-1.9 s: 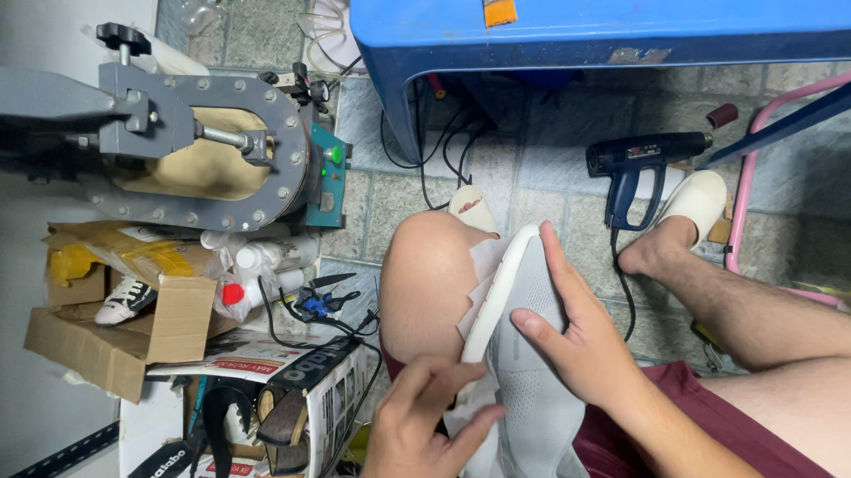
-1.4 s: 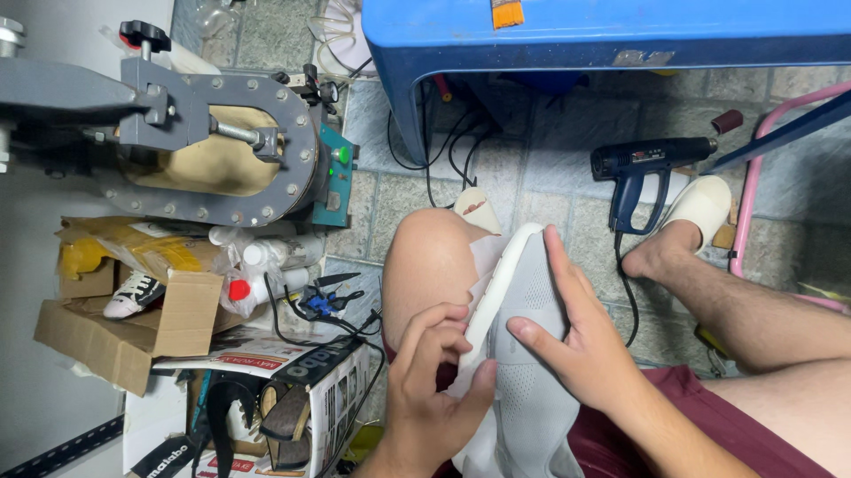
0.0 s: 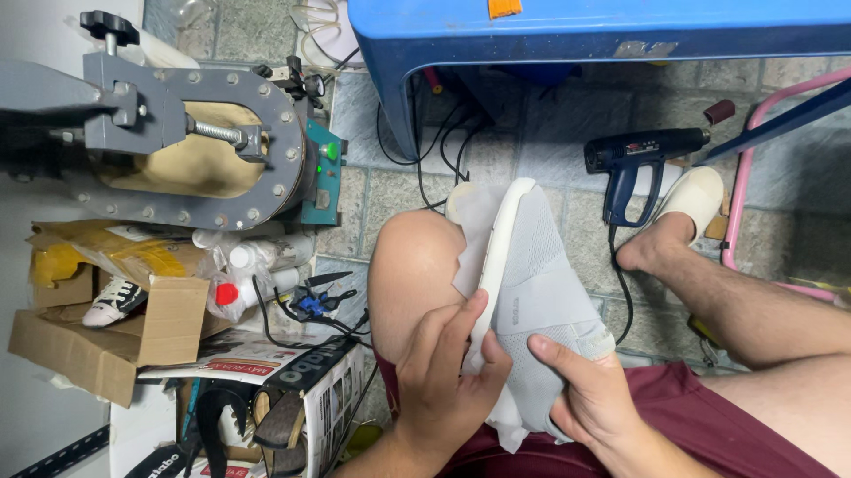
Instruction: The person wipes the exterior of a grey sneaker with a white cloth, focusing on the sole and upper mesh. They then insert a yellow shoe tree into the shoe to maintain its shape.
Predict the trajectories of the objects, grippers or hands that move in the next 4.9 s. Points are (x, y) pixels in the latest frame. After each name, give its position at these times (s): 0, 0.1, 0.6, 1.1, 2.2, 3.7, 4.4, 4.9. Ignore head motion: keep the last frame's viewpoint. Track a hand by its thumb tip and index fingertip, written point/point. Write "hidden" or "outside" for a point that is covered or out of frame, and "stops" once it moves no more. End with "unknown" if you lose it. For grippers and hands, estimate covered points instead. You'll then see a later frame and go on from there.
grey sneaker with white sole: (535, 305) (533, 305) (531, 299) (529, 302) (522, 282) (519, 286) (516, 285) (510, 291)
thin white cloth: (505, 418) (504, 416) (509, 414) (510, 420) (503, 404) (492, 396) (486, 387) (484, 390)
left hand: (489, 336)/(478, 295) (488, 334)/(480, 291) (493, 334)/(482, 283) (495, 336)/(482, 284) (493, 329)/(483, 313) (482, 313)/(468, 284) (472, 314)/(462, 292) (469, 300)/(451, 298)
right hand: (538, 342)/(531, 295) (536, 340)/(531, 293) (544, 342)/(524, 300) (541, 338)/(513, 297) (534, 310)/(510, 280) (519, 316)/(505, 281) (517, 323)/(499, 285) (515, 332)/(499, 286)

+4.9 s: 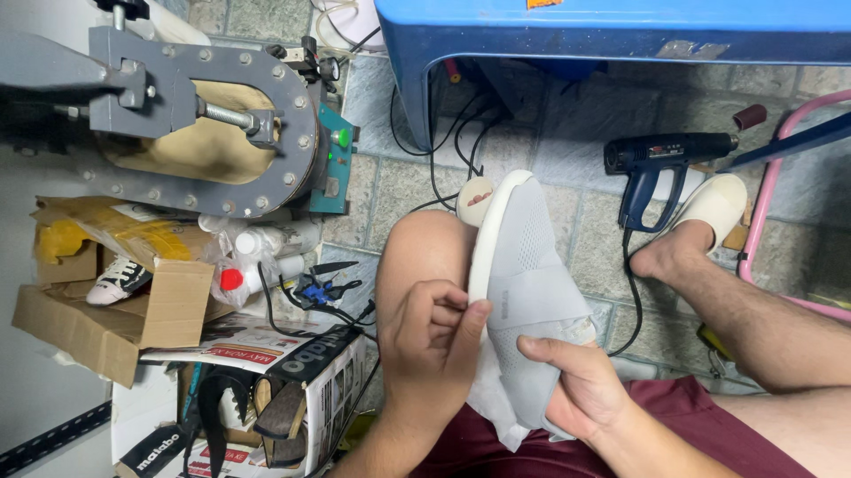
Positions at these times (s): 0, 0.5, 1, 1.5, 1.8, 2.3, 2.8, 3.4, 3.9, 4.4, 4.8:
grey sneaker with white sole: (525, 299) (507, 302) (484, 319) (534, 268) (497, 262) (528, 359) (548, 362) (558, 363) (546, 356) stops
thin white cloth: (495, 401) (484, 408) (485, 416) (506, 378) (490, 397) (605, 415) (599, 423) (596, 425) (593, 426) (601, 417) (599, 418)
left hand: (482, 306)/(463, 302) (439, 267)/(434, 255) (436, 241)/(451, 234) (521, 345)/(479, 273) (495, 302)/(417, 220) (499, 289)/(515, 240) (581, 339)/(552, 233) (578, 317)/(541, 295) (557, 301)/(532, 280) (549, 302)/(530, 278) (556, 300)/(536, 278)
right hand: (528, 341)/(512, 291) (512, 362)/(495, 306) (497, 392)/(489, 337) (553, 305)/(522, 262) (496, 353)/(478, 304) (632, 318)/(622, 251) (581, 302)/(598, 277) (589, 319)/(602, 305) (582, 334)/(585, 322) (579, 297)/(584, 252) (576, 291)/(578, 248)

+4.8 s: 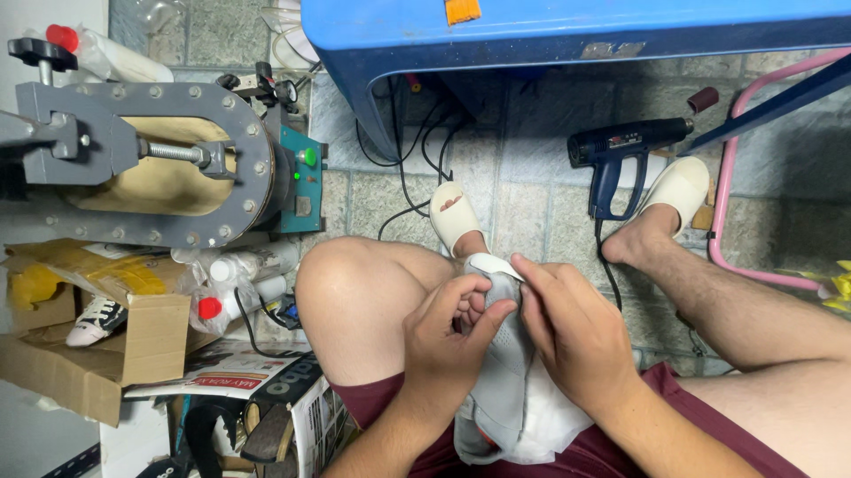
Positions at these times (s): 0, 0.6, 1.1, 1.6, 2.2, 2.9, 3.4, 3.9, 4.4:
grey sneaker with white sole: (505, 361) (505, 358) (504, 355) (501, 354) (500, 350) (500, 351) (487, 355) stops
left hand: (509, 305)/(488, 284) (513, 300)/(494, 282) (510, 296)/(493, 280) (512, 295)/(494, 279) (509, 292)/(496, 274) (509, 287)/(495, 273) (488, 280)/(476, 246) (501, 292)/(500, 260) (495, 306)/(497, 262)
right hand: (524, 295)/(518, 254) (523, 302)/(515, 265) (529, 296)/(531, 264) (522, 304)/(523, 268) (527, 310)/(532, 276) (527, 314)/(524, 281) (520, 317)/(532, 308) (531, 332)/(527, 312) (510, 325)/(522, 290)

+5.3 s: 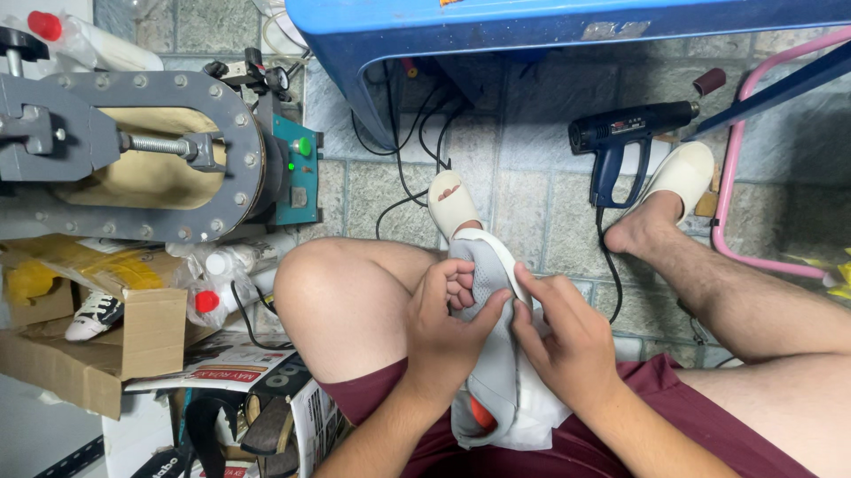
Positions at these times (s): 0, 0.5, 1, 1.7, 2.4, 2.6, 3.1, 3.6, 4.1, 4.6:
grey sneaker with white sole: (495, 339) (490, 340) (489, 336) (487, 336) (487, 340) (486, 339) (476, 341) (466, 306) (325, 231) (298, 256)
thin white cloth: (537, 405) (533, 409) (527, 414) (526, 412) (534, 400) (532, 399) (525, 423) (518, 400) (397, 342) (372, 372)
left hand: (506, 297)/(471, 268) (494, 293)/(471, 265) (489, 285)/(464, 269) (491, 314)/(460, 283) (498, 322)/(468, 295) (496, 322)/(470, 299) (475, 310)/(452, 301) (497, 385)/(473, 344) (341, 268)/(339, 225) (301, 291)/(307, 251)
right hand: (516, 308)/(520, 267) (510, 314)/(501, 284) (510, 326)/(522, 322) (507, 324)/(512, 288) (507, 299)/(506, 282) (505, 294)/(509, 285) (504, 338)/(507, 327) (506, 311)/(503, 307) (376, 267)/(394, 271) (356, 309)/(375, 322)

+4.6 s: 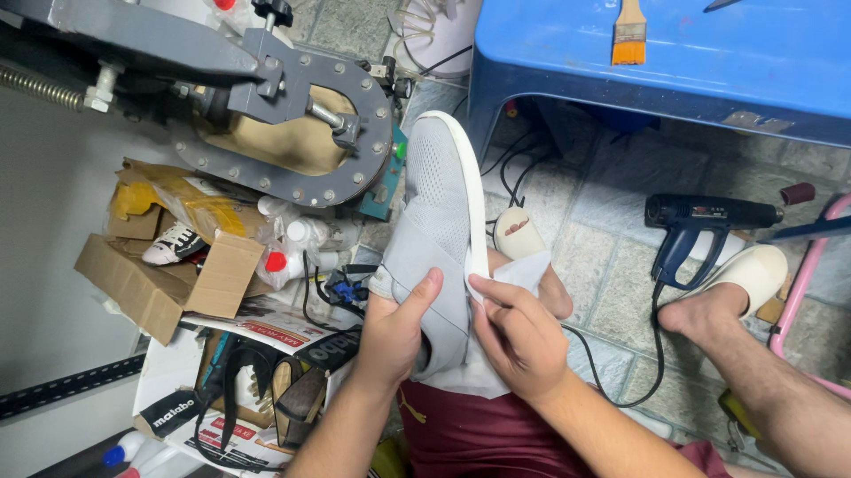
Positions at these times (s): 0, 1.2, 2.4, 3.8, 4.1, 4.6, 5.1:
grey sneaker with white sole: (436, 242) (436, 243) (434, 251) (444, 242) (447, 244) (465, 249) (483, 252)
thin white cloth: (479, 365) (483, 365) (482, 370) (494, 366) (490, 372) (487, 387) (486, 391)
left hand: (433, 274)/(438, 240) (459, 293)/(447, 249) (457, 290)/(433, 247) (467, 283)/(441, 229) (466, 279)/(443, 231) (478, 285)/(453, 234) (492, 284)/(470, 239)
right hand: (474, 304)/(492, 320) (475, 295)/(487, 245) (482, 295)/(482, 262) (486, 303)/(492, 272) (494, 330)/(508, 318) (508, 360)/(511, 329) (507, 373)/(504, 355)

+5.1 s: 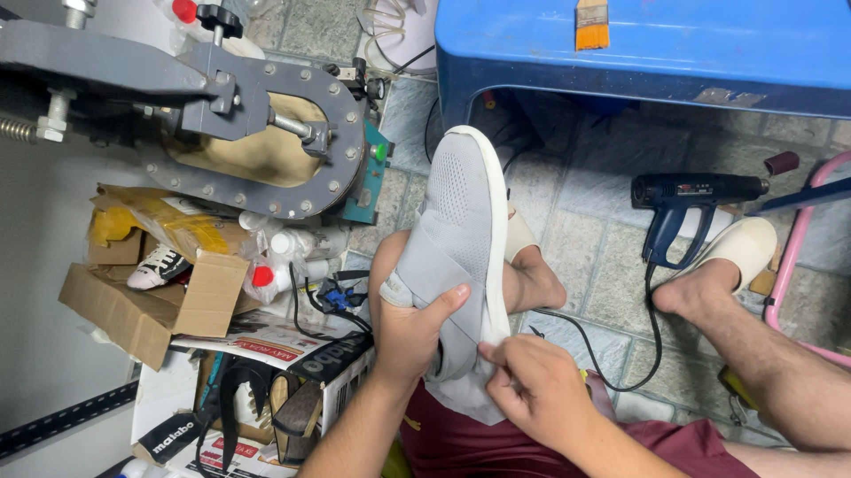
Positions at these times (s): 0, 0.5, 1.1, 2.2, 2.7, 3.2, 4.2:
thin white cloth: (471, 393) (492, 376) (489, 379) (519, 359) (506, 377) (494, 381) (492, 391)
left hand: (464, 286)/(440, 241) (471, 284)/(469, 248) (481, 303)/(477, 266) (471, 286)/(465, 249) (480, 290)/(472, 256) (484, 292)/(477, 259) (488, 299)/(478, 262)
right hand: (492, 373)/(486, 355) (492, 309)/(511, 273) (494, 292)/(504, 271) (490, 393)/(496, 386) (493, 294)/(487, 264) (503, 280)/(502, 265) (500, 318)/(508, 289)

